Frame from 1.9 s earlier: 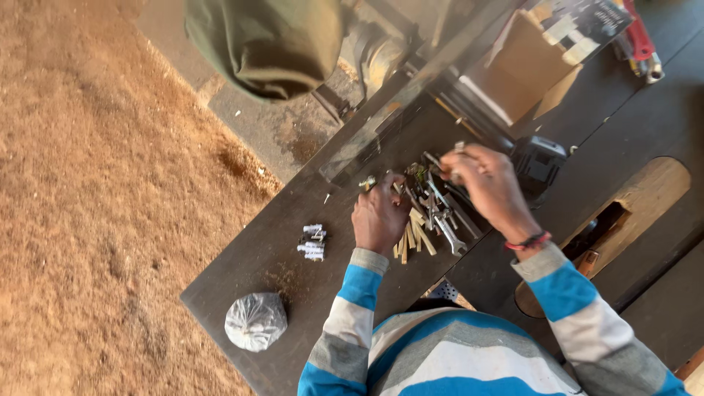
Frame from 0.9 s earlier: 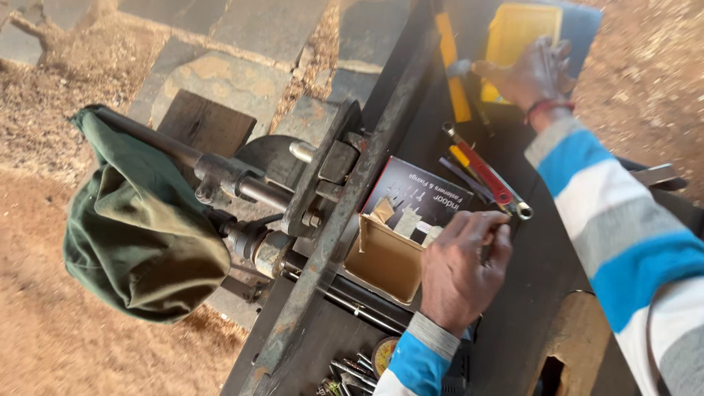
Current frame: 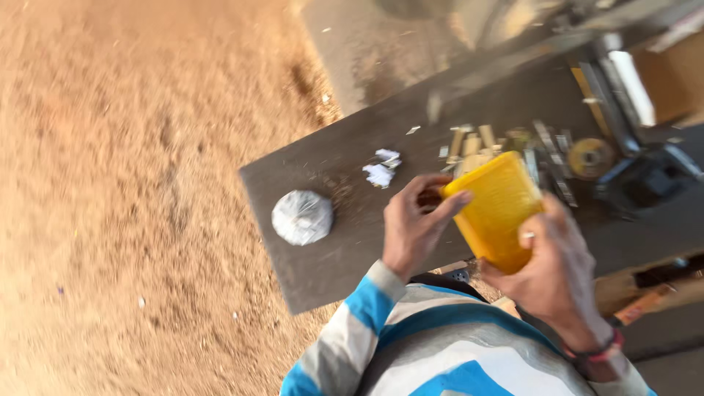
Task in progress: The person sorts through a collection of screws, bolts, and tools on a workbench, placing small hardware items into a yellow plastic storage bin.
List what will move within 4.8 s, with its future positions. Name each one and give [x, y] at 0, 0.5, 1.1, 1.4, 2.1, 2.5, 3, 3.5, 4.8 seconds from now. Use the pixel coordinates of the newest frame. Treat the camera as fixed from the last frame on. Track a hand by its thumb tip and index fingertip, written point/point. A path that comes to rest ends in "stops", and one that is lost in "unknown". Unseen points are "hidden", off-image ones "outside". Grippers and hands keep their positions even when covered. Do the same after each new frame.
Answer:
yellow plastic box with hinged lid: [497, 211] [323, 276] [333, 266] [334, 274] [342, 282] [295, 269] [300, 254] [321, 225] [451, 223]
left hand: [466, 196]/[450, 181] [321, 256]/[313, 249] [363, 282]/[350, 275] [367, 287]/[353, 280] [328, 261]/[333, 231] [275, 228]/[272, 217] [268, 214]/[281, 214] [266, 191]/[292, 190] [415, 275]/[403, 235]
right hand: [481, 259]/[526, 235] [354, 302]/[359, 273] [370, 266]/[386, 246] [368, 309]/[380, 267] [399, 288]/[405, 250] [410, 209]/[419, 213] [378, 223]/[384, 208] [415, 204]/[413, 188] [410, 225]/[422, 191]

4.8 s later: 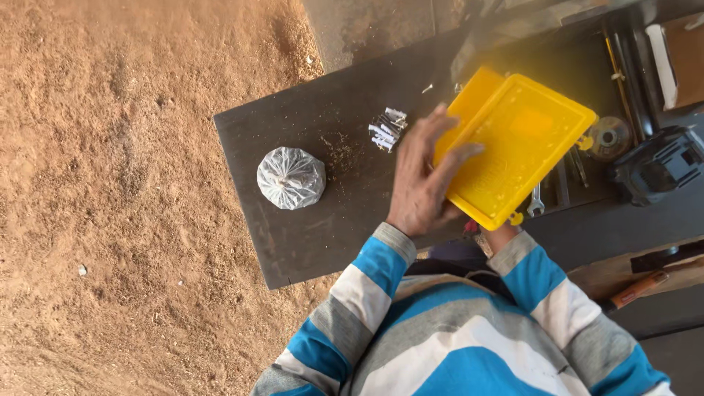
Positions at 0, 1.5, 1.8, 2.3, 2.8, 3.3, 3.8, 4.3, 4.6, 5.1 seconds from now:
yellow plastic box with hinged lid: [508, 148] [503, 143] [500, 133] [383, 106] [344, 84] [300, 171] [296, 166] [272, 160] [290, 156] [303, 155]
small knotted plastic bag of hardware: [292, 178] [292, 178] [292, 178] [292, 178] [266, 169] [214, 144] stops
pale purple pen: hidden hidden [397, 98] [397, 98] [397, 98] [397, 98] [405, 99] [411, 75] [553, 127] [569, 235]
wooden pencil: hidden hidden hidden hidden hidden [450, 117] [421, 136] [510, 127] [565, 121] [577, 240]
left hand: [470, 200]/[475, 147] [450, 179]/[465, 140] [433, 175]/[421, 118] [328, 146]/[326, 123] [290, 181]/[262, 143] [254, 147]/[197, 113] [327, 208]/[261, 148] [254, 206]/[223, 165] [280, 191]/[226, 137] [282, 167]/[246, 101]
right hand: [441, 168]/[454, 134] [481, 148]/[490, 131] [508, 140]/[520, 126] [418, 102]/[413, 71] [372, 60]/[372, 48] [348, 130]/[342, 107] [449, 131]/[445, 117] [441, 85]/[448, 79] [559, 142]/[548, 142] [568, 248]/[580, 232]

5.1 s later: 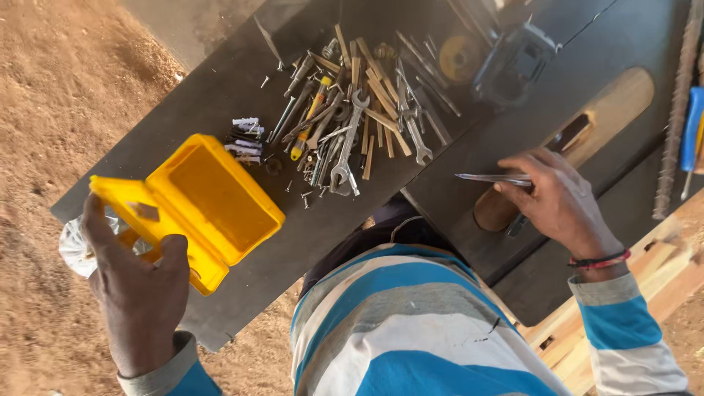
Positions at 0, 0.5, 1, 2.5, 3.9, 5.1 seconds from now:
yellow plastic box with hinged lid: [198, 211] [217, 202] [223, 203] [213, 213] [610, 300] hidden
pale purple pen: [493, 178] hidden hidden [473, 315] stops
wooden pencil: [500, 181] [498, 169] [495, 149] stops
small open-ended wrench: [330, 136] [330, 136] [330, 136] [330, 136] outside outside
left hand: [177, 238]/[94, 189] [196, 228]/[115, 185] [221, 210]/[112, 165] [167, 238]/[138, 205] [618, 301]/[688, 322] outside
right hand: [500, 186]/[505, 164] [428, 154]/[432, 134] [410, 127]/[416, 108] [357, 138]/[384, 110] outside/[558, 382] outside

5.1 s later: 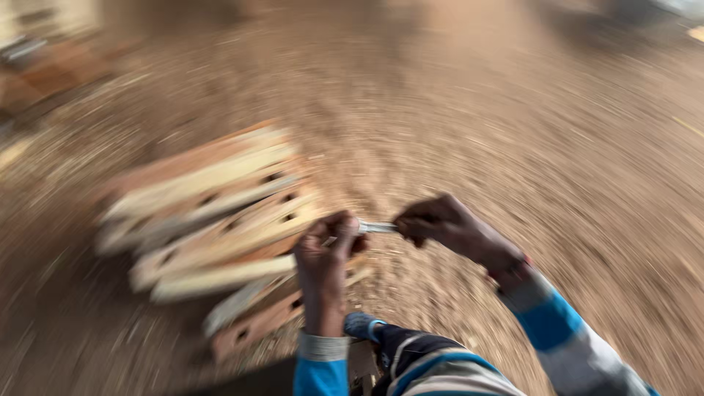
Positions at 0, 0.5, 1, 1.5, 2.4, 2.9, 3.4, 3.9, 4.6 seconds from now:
yellow plastic box with hinged lid: hidden [248, 302] [271, 274] [283, 301] outside [230, 370] [213, 269] [222, 263] [247, 269]
orange and black marker: [213, 377] [213, 377] [213, 377] [213, 377] [282, 304] [230, 230] [235, 253] [219, 243] [238, 253]
small open-ended wrench: [376, 228] [329, 285] [293, 255] [278, 234] [272, 284] [232, 235] [236, 256] [240, 249] [271, 271]
left hand: [351, 220]/[350, 214] [276, 326]/[217, 287] [287, 306]/[218, 279] [271, 321]/[231, 313] outside outside [145, 325]/[177, 322] [180, 298]/[170, 319] [263, 313]/[227, 327]
right hand: [405, 223]/[396, 226] [343, 281]/[339, 278] [320, 266]/[289, 256] [295, 248]/[274, 245] [295, 295]/[294, 277] [244, 252]/[249, 244] [251, 269]/[235, 256] [237, 248]/[241, 255] [250, 257]/[232, 264]

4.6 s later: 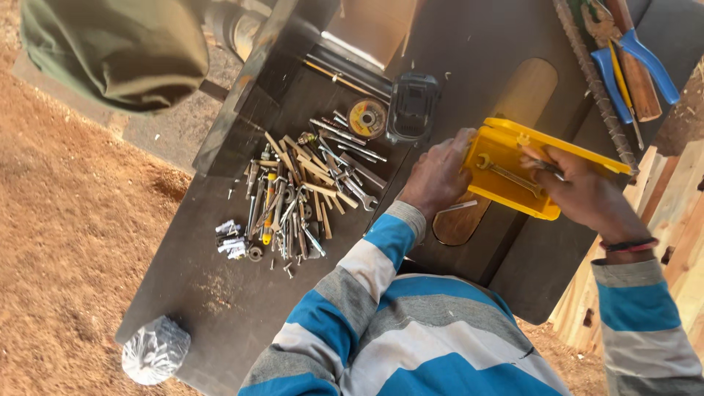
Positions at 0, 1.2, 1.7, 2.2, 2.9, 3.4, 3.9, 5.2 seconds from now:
yellow plastic box with hinged lid: [528, 171] [458, 189] [504, 169] [532, 137] [536, 137] [482, 183] stops
orange and black marker: [541, 161] [443, 59] [481, 55] stops
bunch of steel wrenches: [288, 211] [288, 211] [288, 211] [288, 211] [288, 211] [322, 183] [361, 151] [337, 149]
left hand: [468, 170]/[471, 133] [335, 207]/[334, 196] [461, 174]/[466, 109] [469, 173]/[503, 119] [487, 171]/[502, 114] [275, 195]/[271, 185] [317, 191]/[319, 173] [244, 197]/[242, 176]
right hand: [533, 172]/[527, 148] [434, 61]/[443, 45] [524, 218]/[532, 146] [576, 95]/[611, 76] [572, 117]/[584, 108] [371, 163]/[373, 153] [372, 155]/[370, 155] [325, 164]/[344, 164]

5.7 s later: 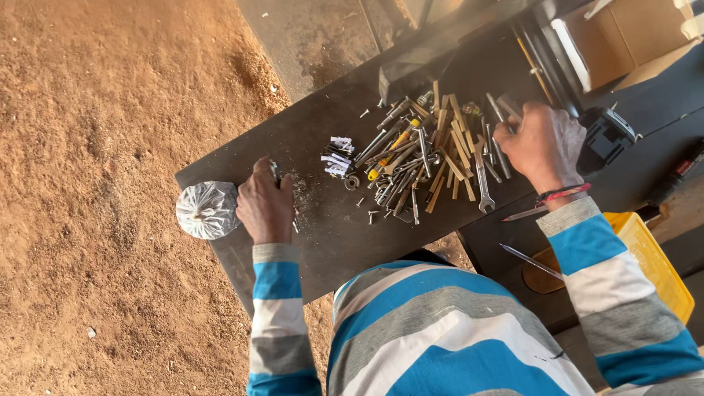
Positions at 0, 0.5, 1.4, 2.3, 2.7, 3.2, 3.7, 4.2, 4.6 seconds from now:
bunch of steel wrenches: [506, 114] [523, 150] [519, 169] [509, 132] [508, 168] [531, 167] [416, 150] [406, 163] [510, 153]
left hand: [291, 178]/[267, 165] [401, 165]/[389, 141] [364, 168]/[361, 143] [410, 170]/[411, 150] [408, 158]/[402, 134] [392, 155]/[394, 136] [371, 147]/[370, 145] [378, 170]/[372, 142] [397, 162]/[395, 139]
right hand: [500, 126]/[519, 125] [521, 145]/[506, 152] [521, 170]/[518, 176] [480, 143]/[496, 138] [491, 182]/[515, 178] [524, 162]/[519, 170] [415, 167]/[418, 150] [416, 167]/[417, 153] [519, 155]/[500, 164]

